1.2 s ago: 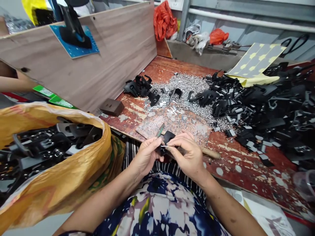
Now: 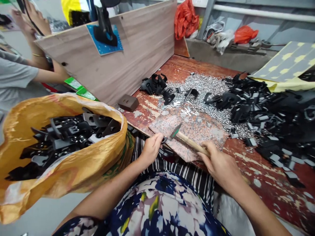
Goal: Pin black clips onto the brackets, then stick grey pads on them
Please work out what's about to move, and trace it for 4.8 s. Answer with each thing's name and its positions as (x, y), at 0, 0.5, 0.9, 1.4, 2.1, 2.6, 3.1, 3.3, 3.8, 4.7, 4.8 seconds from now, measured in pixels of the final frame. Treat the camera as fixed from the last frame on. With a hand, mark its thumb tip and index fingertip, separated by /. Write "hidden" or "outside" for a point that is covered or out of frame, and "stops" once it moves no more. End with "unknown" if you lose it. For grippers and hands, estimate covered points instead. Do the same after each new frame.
green-headed hammer with wooden handle: (196, 147) (192, 143) (197, 154) stops
black bracket with round hole: (165, 143) (164, 143) (176, 146) hidden hidden hidden hidden hidden hidden hidden hidden
black bracket with round hole: (168, 96) (168, 96) (168, 96) (168, 96) (176, 141) (185, 138) (181, 139) (183, 139) (203, 139) (192, 135) (191, 137)
small black clip: hidden hidden hidden hidden hidden (252, 146) (252, 146) (263, 147) (218, 136) (201, 134) (200, 136)
left hand: (164, 134)/(163, 144) (163, 134)/(163, 143) (173, 131)/(174, 131) (175, 131)/(174, 133) (180, 125)/(182, 131) (195, 132)/(190, 134) (189, 135)/(185, 136) (196, 136)/(188, 138) (224, 140)/(218, 142) (206, 136)/(197, 139) (204, 136)/(195, 139)
right hand: (201, 151)/(201, 146) (195, 152)/(191, 139) (181, 153)/(177, 150) (192, 95)/(188, 93) (211, 133)/(204, 130) (260, 144)/(247, 136) (263, 148)/(251, 141) (270, 148)/(261, 145) (222, 139)/(214, 132) (230, 128)/(225, 124) (229, 127)/(224, 125)

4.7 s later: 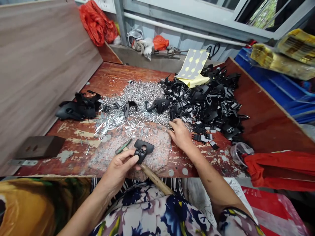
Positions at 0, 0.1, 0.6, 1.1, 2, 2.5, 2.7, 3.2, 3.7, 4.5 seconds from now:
green-headed hammer with wooden handle: (146, 170) (146, 170) (146, 170) (146, 170) (146, 170) (146, 170) (146, 170) (146, 170) (146, 170) (143, 154)
black bracket with round hole: (143, 149) (142, 151) (137, 152) (123, 151) (132, 152) (127, 153) (126, 152) (128, 148) (125, 148) (108, 171)
small black clip: (141, 154) (140, 156) (134, 157) (121, 156) (119, 160) (118, 162) (113, 163) (116, 162) hidden hidden
left hand: (142, 157)/(141, 158) (141, 158)/(139, 160) (135, 158)/(133, 160) (123, 158)/(122, 160) (130, 161)/(123, 171) (118, 160)/(118, 165) (110, 158)/(117, 161) (115, 152)/(121, 156) (111, 160)/(114, 163) (99, 168)/(107, 177)
right hand: (170, 130)/(166, 127) (170, 129)/(166, 128) (173, 125)/(170, 124) (153, 150)/(148, 151) (150, 148)/(144, 149) (150, 135)/(147, 138) (150, 138)/(140, 141) (124, 157)/(118, 159) (113, 169)/(110, 173) (146, 166)/(130, 158)

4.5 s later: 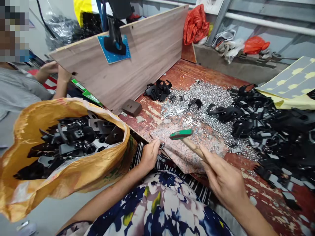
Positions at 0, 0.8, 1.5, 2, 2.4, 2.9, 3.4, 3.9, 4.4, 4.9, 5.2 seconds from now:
green-headed hammer with wooden handle: (199, 151) (184, 156) stops
black bracket with round hole: (161, 147) (175, 144) (282, 84) (234, 77) stops
black bracket with grey pad: (195, 104) (195, 104) (186, 106) (188, 153) (194, 154) (189, 153) (189, 157) (194, 160) (202, 160) (203, 158) (196, 157)
small black clip: hidden hidden hidden hidden hidden (241, 167) (228, 164) (228, 170) (248, 171) (205, 163) (197, 161)
left hand: (160, 141)/(161, 150) (168, 138)/(170, 137) (168, 137)/(170, 134) (190, 148)/(187, 149) (196, 153)/(190, 152) (189, 154)/(183, 152) (190, 158)/(185, 151) (197, 161)/(191, 156) (205, 166)/(199, 164) (206, 164)/(204, 168) (198, 160)/(196, 163)
right hand: (203, 164)/(197, 148) (193, 151)/(188, 154) (191, 114)/(190, 115) (273, 173)/(264, 165) (268, 175)/(262, 168) (258, 164)/(249, 156) (230, 169)/(227, 166) (232, 176)/(225, 166) (244, 173)/(242, 165) (210, 165)/(204, 158) (207, 163)/(200, 154)

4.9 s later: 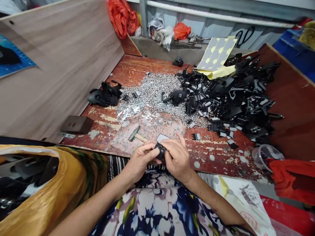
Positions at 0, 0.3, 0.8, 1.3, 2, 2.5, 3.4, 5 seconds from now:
green-headed hammer with wooden handle: (146, 140) (146, 140) (146, 140) (146, 140) (146, 140) (148, 143) (150, 146) (144, 143)
black bracket with grey pad: (161, 145) (156, 147) (156, 143) (151, 143) (135, 142) (136, 139) (116, 157) hidden
small black clip: (160, 149) (155, 151) (157, 147) (146, 147) (129, 149) (132, 146) (108, 156) hidden
left hand: (160, 151)/(162, 154) (155, 150)/(157, 153) (156, 147)/(156, 151) (151, 148)/(143, 157) (128, 142)/(131, 146) (132, 137)/(138, 142) (117, 158)/(116, 148) outside
right hand: (167, 149)/(158, 145) (165, 148)/(158, 143) (165, 139)/(164, 140) (157, 141)/(154, 142) (163, 115)/(161, 116) (142, 142)/(133, 146) (144, 154)/(144, 149) (101, 106)/(95, 103)

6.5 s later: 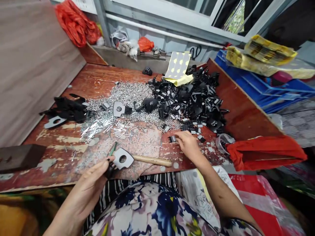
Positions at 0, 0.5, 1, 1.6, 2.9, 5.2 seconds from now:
black bracket with grey pad: (120, 161) (141, 154) (132, 157) (124, 152) (103, 157) hidden
black bracket with grey pad: (121, 109) (121, 109) (121, 109) (121, 109) (121, 109) (114, 125)
small black clip: (173, 139) (141, 159) (132, 163) (125, 157) (106, 166) hidden
left hand: (111, 160)/(116, 158) (140, 162)/(139, 162) (131, 163)/(135, 165) (123, 158)/(124, 161) (101, 157)/(108, 160) (93, 179)/(88, 159)
right hand: (178, 137)/(173, 136) (153, 148)/(144, 149) (137, 163)/(126, 158) (133, 139)/(132, 141) (109, 161)/(103, 165) (117, 134)/(110, 133)

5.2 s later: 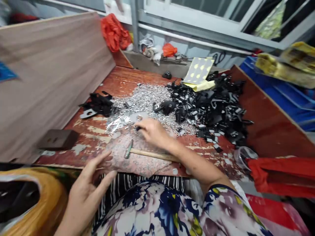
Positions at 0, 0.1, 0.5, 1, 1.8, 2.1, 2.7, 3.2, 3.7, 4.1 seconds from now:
black bracket with grey pad: (136, 122) (131, 147) (137, 150) (135, 151) (155, 150) (151, 153) (144, 147) (148, 153) (129, 153) (126, 149)
small black clip: (217, 147) (217, 147) (221, 149) (207, 156) (158, 155) (152, 157) (144, 152) (131, 156) (116, 159) (103, 160)
left hand: (119, 167)/(116, 150) (132, 163)/(130, 151) (139, 161)/(135, 163) (135, 154)/(130, 150) (158, 155)/(158, 156) (153, 156)/(153, 159) (145, 155)/(145, 158) (153, 165)/(148, 172) (126, 158)/(121, 167) (112, 153)/(117, 156)
right hand: (140, 131)/(134, 129) (136, 152)/(131, 146) (221, 147)/(218, 145) (208, 156)/(204, 153) (161, 151)/(151, 150) (156, 157)/(148, 153) (167, 132)/(165, 131) (153, 168)/(155, 160) (141, 142)/(141, 140) (146, 129)/(142, 132)

